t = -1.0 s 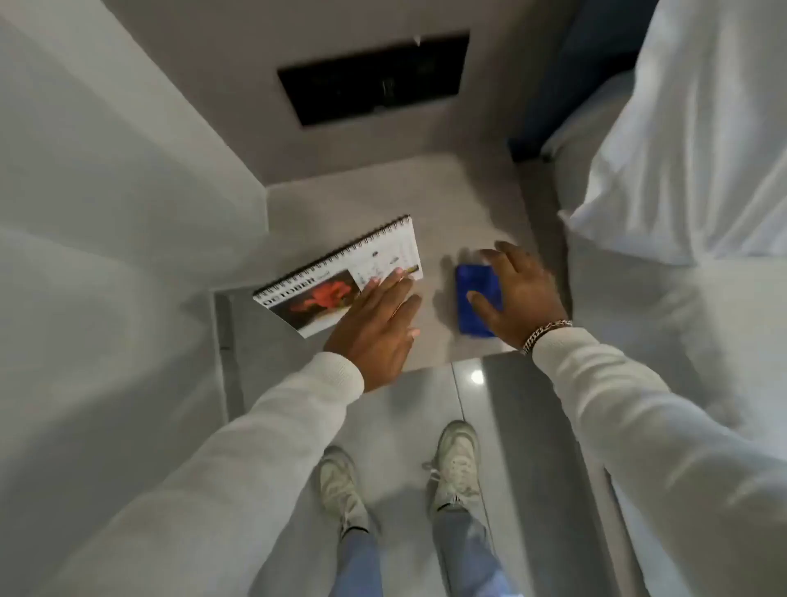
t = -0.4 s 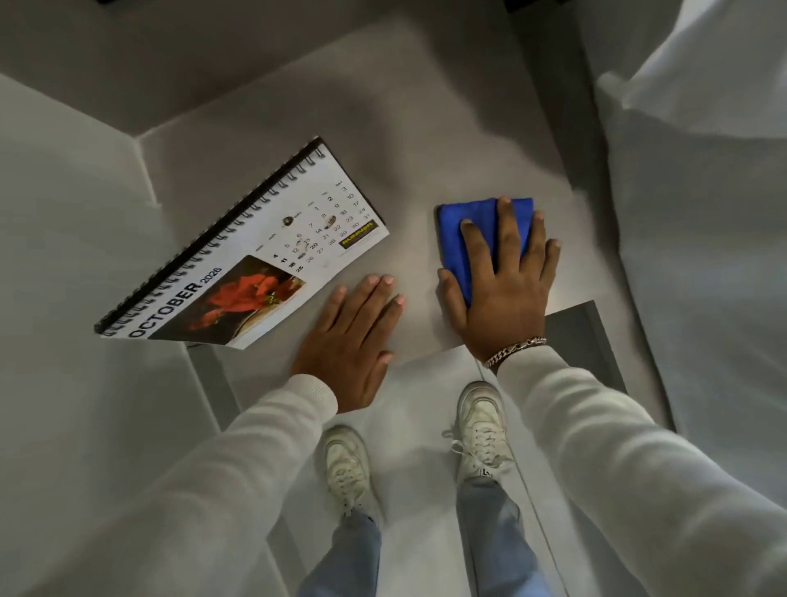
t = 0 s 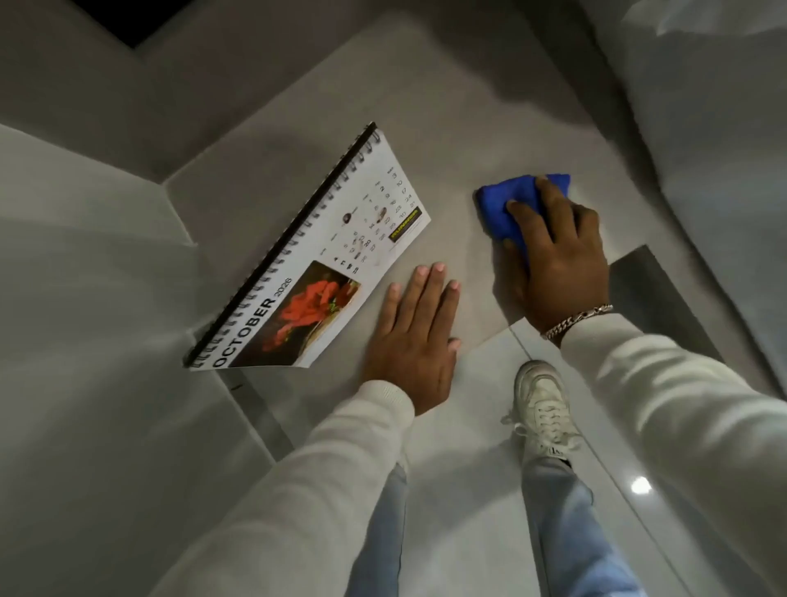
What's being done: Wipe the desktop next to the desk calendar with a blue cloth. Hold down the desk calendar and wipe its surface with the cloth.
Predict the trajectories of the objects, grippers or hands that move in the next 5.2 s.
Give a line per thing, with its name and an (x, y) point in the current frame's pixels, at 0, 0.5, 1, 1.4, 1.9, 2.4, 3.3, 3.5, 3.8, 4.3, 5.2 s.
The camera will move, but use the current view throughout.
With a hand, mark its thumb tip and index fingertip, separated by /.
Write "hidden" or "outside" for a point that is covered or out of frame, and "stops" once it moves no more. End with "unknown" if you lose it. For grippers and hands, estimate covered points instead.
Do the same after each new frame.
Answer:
blue cloth: (523, 215) (475, 302) (395, 281) (374, 286) (359, 300) (335, 307) (361, 267) (341, 285) (382, 246) (386, 224) (526, 197)
spiral-bound desk calendar: (322, 262) (322, 262) (339, 273) (336, 266) (332, 258) (330, 255) (322, 254) (321, 253) (321, 256) (311, 245) (322, 253)
left hand: (452, 341)/(446, 282) (343, 332)/(305, 222) (320, 318)/(310, 205) (320, 316)/(313, 206) (318, 309)/(314, 205) (320, 315)/(315, 208) (316, 319)/(310, 209) (316, 321)/(312, 210) (317, 323)/(311, 209) (318, 322)/(316, 208) (318, 301)/(295, 201)
right hand: (512, 236)/(522, 204) (469, 319)/(483, 288) (382, 291)/(412, 260) (358, 294)/(386, 266) (338, 307)/(373, 270) (312, 318)/(355, 271) (339, 282)/(382, 238) (320, 297)/(362, 248) (365, 259)/(406, 219) (372, 234)/(420, 200) (504, 241)/(522, 183)

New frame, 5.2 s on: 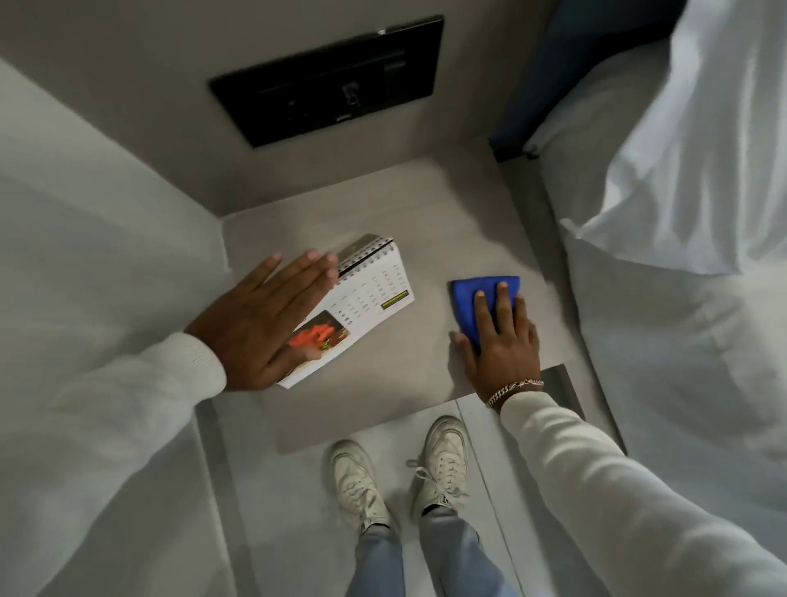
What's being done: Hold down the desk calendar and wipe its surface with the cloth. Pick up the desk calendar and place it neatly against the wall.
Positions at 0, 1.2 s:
blue cloth: (483, 308) (453, 321)
spiral-bound desk calendar: (334, 310) (298, 232)
left hand: (322, 343)/(327, 271) (163, 231)/(202, 224)
right hand: (462, 334)/(483, 296) (377, 204)/(384, 170)

